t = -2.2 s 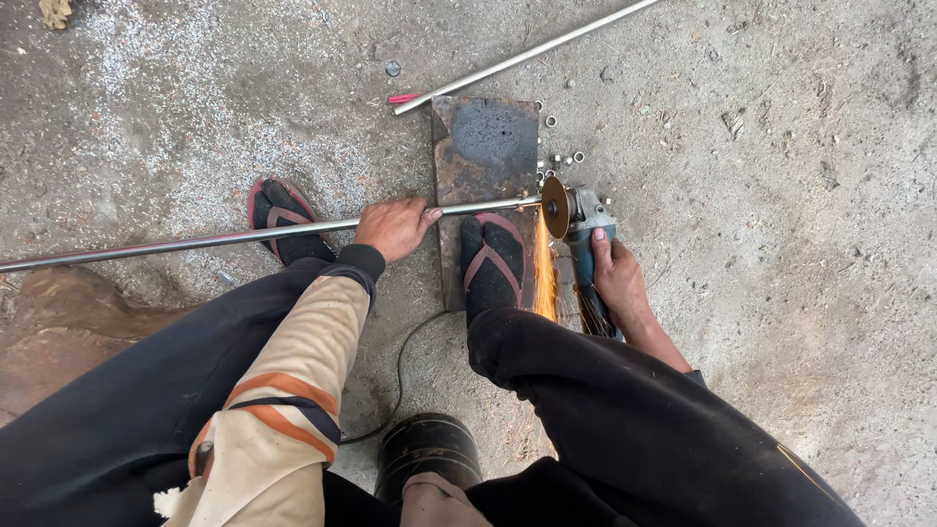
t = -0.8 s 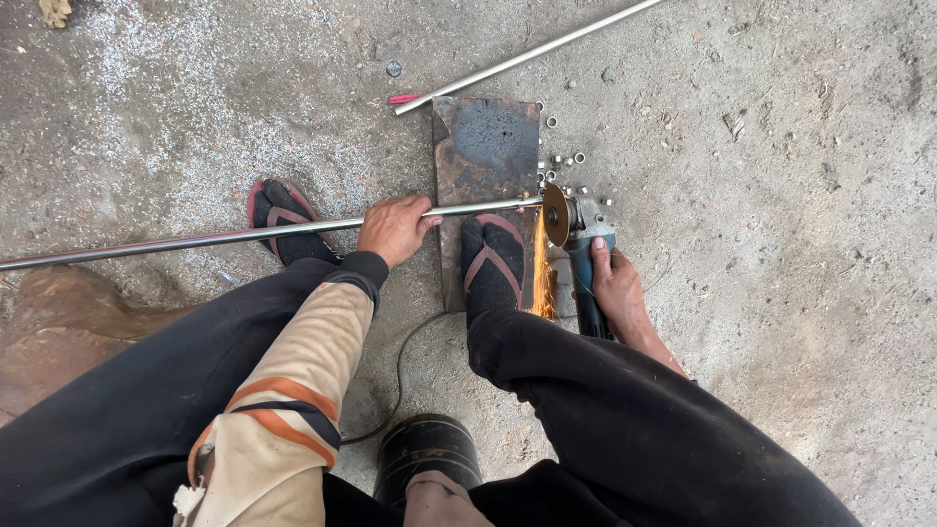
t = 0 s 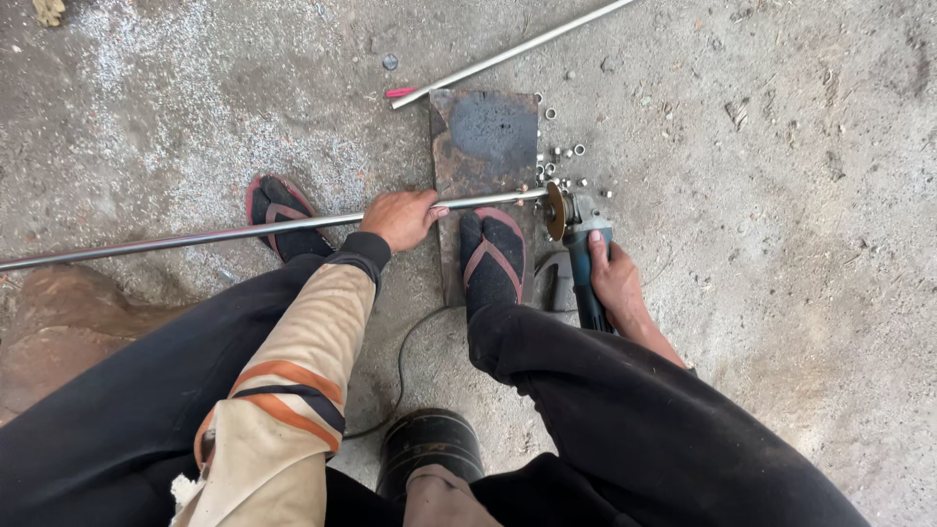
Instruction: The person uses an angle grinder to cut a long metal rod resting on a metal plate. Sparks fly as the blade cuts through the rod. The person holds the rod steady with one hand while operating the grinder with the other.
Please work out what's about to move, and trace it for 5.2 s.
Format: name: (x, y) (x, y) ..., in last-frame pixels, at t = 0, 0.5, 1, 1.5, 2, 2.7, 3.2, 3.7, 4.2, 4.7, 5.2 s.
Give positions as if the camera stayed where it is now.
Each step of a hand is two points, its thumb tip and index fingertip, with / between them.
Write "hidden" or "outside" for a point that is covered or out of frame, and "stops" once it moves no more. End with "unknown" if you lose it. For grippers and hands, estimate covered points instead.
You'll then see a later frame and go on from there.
right hand: (596, 235)/(593, 257) (603, 235)/(599, 251) (601, 228)/(595, 246) (601, 227)/(597, 242) (603, 228)/(596, 247) (600, 228)/(600, 236) (601, 229)/(601, 243) (601, 227)/(598, 246) (602, 226)/(600, 241) (601, 228)/(598, 248) (604, 230)/(600, 250)

